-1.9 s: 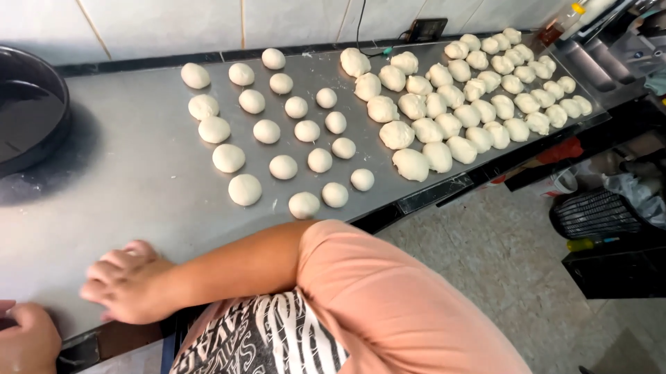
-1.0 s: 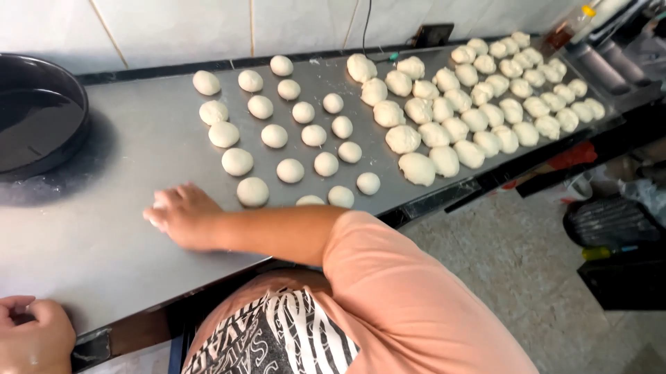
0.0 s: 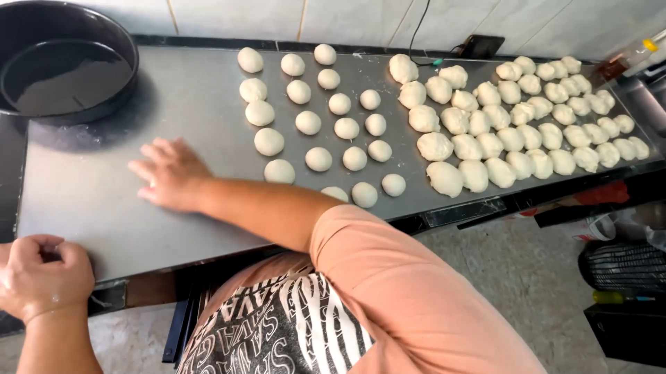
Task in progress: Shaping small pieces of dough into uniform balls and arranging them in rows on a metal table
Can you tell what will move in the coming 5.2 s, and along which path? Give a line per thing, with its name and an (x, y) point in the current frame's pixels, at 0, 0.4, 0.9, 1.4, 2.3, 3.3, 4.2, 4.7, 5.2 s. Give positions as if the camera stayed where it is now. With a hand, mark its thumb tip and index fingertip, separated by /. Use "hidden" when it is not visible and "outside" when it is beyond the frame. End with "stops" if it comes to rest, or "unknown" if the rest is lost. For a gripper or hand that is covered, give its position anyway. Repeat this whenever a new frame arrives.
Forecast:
black round pan: (62, 62) (62, 62) (62, 62) (62, 62) (86, 68) (146, 74) (136, 82) (89, 89) (89, 89)
small smooth dough ball: (174, 189) (176, 201) (374, 46) (361, 77) stops
right hand: (140, 192)/(132, 164) (187, 212)/(169, 202) (363, 44)/(377, 33) (362, 50)/(367, 59) (153, 89)/(154, 77) (131, 156)/(93, 143) (174, 59)/(127, 81) (281, 181)/(237, 95) (418, 162)/(363, 170)

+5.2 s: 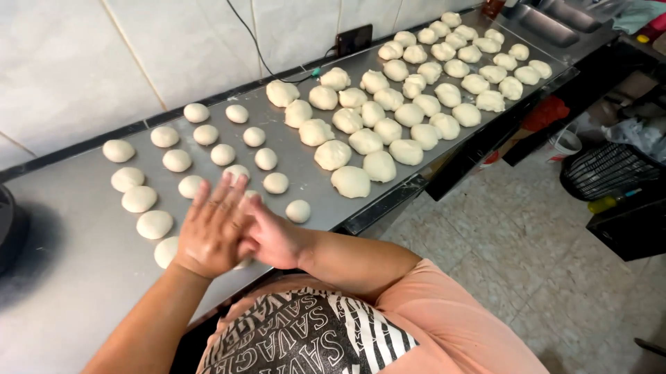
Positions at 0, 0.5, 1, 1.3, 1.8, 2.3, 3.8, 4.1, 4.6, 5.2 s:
pale dough piece: (351, 182) (352, 181) (353, 180) (348, 173) (333, 184) (299, 223) hidden hidden (114, 311) (98, 301)
left hand: (263, 251)/(256, 195) (285, 200)/(325, 176) (314, 211)/(318, 203) (368, 207)/(354, 161) (337, 201)/(321, 168) (309, 227)/(289, 217) (140, 301)/(129, 275) (107, 233)/(90, 224) (121, 332)/(117, 305) (115, 313)/(98, 287)
right hand: (254, 185)/(196, 218) (326, 155)/(323, 132) (342, 190)/(355, 174) (348, 167)/(341, 174) (356, 179)/(353, 163) (292, 242)/(288, 229) (329, 185)/(328, 180) (330, 186)/(330, 182) (318, 194)/(316, 192) (320, 196)/(317, 194)

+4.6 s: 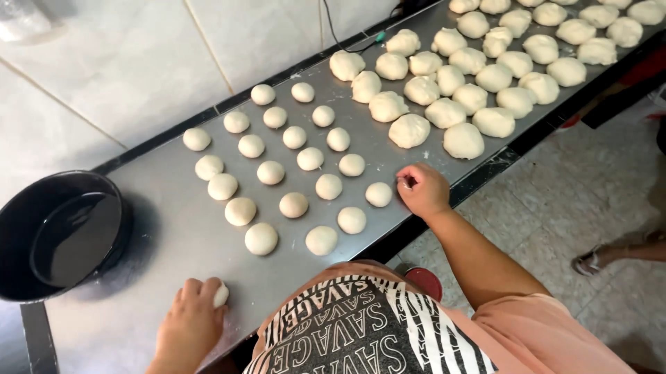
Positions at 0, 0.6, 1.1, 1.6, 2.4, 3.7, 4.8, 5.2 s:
pale dough piece: (219, 295) (203, 284) hidden hidden hidden (209, 296) (231, 277) (241, 259)
left hand: (224, 313)/(218, 289) (215, 296)/(199, 271) (236, 245)/(225, 233) (224, 211)/(196, 207) (227, 273)/(226, 253) (227, 297)/(207, 281) (237, 280)/(235, 263) (214, 229)/(196, 231)
right hand: (402, 180)/(400, 178) (405, 183)/(401, 180) (403, 180)/(404, 177) (405, 178)/(406, 177) (405, 181)/(405, 178) (405, 183)/(402, 180) (407, 184)/(404, 182) (406, 190)/(406, 190)

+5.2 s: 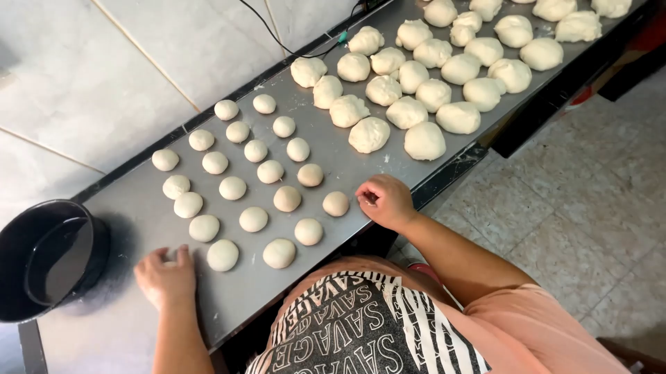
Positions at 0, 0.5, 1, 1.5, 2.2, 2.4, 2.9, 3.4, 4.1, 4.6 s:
pale dough piece: (205, 276) (212, 255) (219, 233) (358, 175) stops
pale dough piece: (369, 135) (369, 135) (369, 135) (369, 135) (382, 170) (371, 181) (323, 216) (329, 227) (303, 264) (169, 308)
left hand: (182, 247)/(167, 251) (175, 262)/(145, 271) (236, 239)/(220, 224) (365, 143)/(342, 138) (388, 175)/(375, 162) (385, 213)/(385, 174) (337, 225)/(326, 189) (328, 246)/(312, 219) (306, 277)/(295, 249) (182, 318)/(160, 299)
right hand: (361, 196)/(360, 197) (387, 178)/(387, 180) (391, 180)/(390, 184) (397, 172)/(403, 180) (389, 166)/(381, 161) (367, 179)/(366, 180) (339, 229)/(329, 206) (329, 255)/(324, 223) (307, 288)/(295, 263) (383, 160)/(386, 155)

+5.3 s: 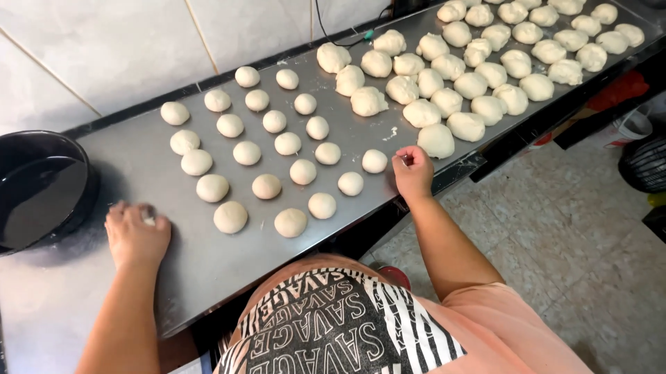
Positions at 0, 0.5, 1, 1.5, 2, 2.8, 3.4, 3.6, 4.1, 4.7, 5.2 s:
pale dough piece: (149, 221) (141, 260) (142, 290) (175, 268) (170, 219) (178, 233) (173, 209) (179, 259) (181, 224) (182, 217) (171, 238)
left hand: (158, 217)/(150, 211) (170, 247)/(121, 240) (151, 286)/(149, 279) (190, 271)/(180, 254) (193, 212)/(175, 206) (186, 244)/(179, 224) (192, 198)/(179, 204) (190, 261)/(182, 243) (190, 227)/(188, 217) (195, 215)/(189, 206) (165, 199)/(133, 207)
right hand: (397, 158)/(398, 156) (389, 163)/(391, 161) (390, 163)/(391, 160) (392, 163)/(393, 161) (392, 163)/(393, 161) (393, 163)/(394, 161) (392, 163)/(394, 161) (393, 164)/(393, 161) (393, 165)/(395, 163) (391, 166)/(392, 165) (385, 170)/(386, 168)

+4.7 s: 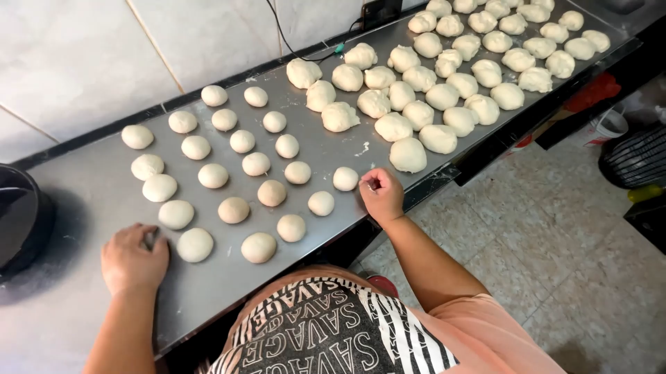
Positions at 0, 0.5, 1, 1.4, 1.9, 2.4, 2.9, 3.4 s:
pale dough piece: (149, 242) (137, 266) (124, 292) (146, 263) (122, 237) (107, 277) (229, 211) (336, 153)
left hand: (162, 240)/(156, 230) (128, 225)/(94, 235) (149, 277)/(113, 286) (158, 263)/(149, 247) (146, 220)/(108, 220) (81, 252)/(43, 276) (154, 221)/(129, 209) (345, 164)/(344, 139)
right hand: (364, 182)/(365, 181) (358, 186)/(359, 185) (368, 191)/(367, 191) (371, 190)/(369, 193) (377, 190)/(375, 194) (376, 190)/(375, 195) (379, 189)/(379, 194) (377, 187)/(379, 191)

